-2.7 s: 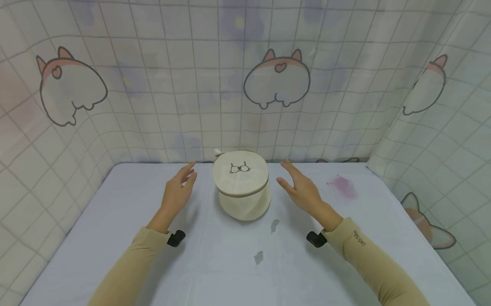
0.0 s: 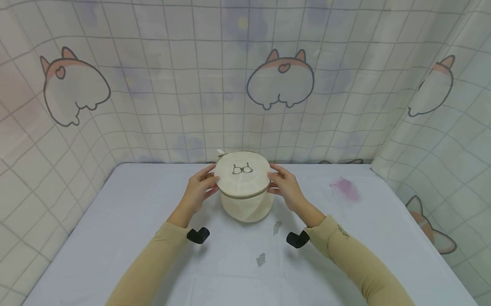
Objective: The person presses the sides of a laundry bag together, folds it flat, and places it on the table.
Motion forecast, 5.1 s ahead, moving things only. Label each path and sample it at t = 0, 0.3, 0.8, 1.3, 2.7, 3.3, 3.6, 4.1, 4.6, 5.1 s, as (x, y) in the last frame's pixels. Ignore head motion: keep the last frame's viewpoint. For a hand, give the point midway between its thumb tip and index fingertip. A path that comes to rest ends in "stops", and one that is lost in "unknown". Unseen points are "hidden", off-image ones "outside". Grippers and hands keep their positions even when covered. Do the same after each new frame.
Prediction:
left hand: (218, 171) (218, 171) (219, 172) (219, 174) (220, 178) (220, 179) (220, 180) (220, 182) stops
right hand: (267, 168) (268, 169) (268, 171) (268, 172) (267, 175) (266, 177) (266, 178) stops

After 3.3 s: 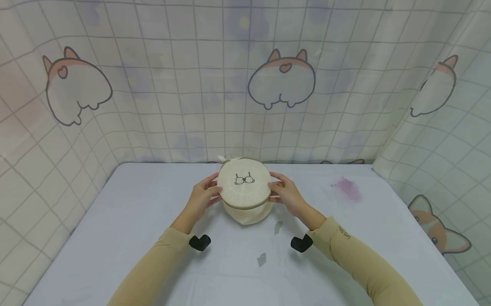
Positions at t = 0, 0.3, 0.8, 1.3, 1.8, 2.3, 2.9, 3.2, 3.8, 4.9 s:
left hand: (221, 179) (221, 180) (221, 182) (221, 182) (221, 184) (221, 185) (221, 186) (221, 186) stops
right hand: (267, 177) (267, 178) (266, 179) (266, 180) (266, 182) (266, 182) (265, 183) stops

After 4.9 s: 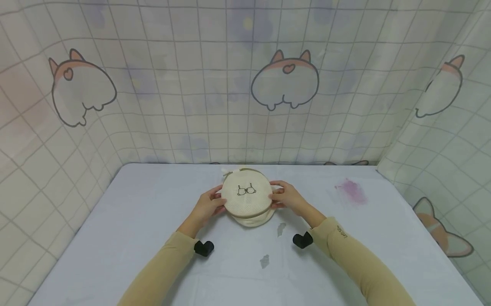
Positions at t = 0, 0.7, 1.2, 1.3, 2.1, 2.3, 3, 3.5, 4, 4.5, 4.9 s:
left hand: (225, 191) (225, 192) (225, 192) (225, 192) (225, 190) (227, 189) (237, 191) (240, 192) stops
right hand: (268, 188) (267, 188) (267, 188) (268, 188) (266, 184) (264, 183) (250, 190) (249, 192) (251, 193) stops

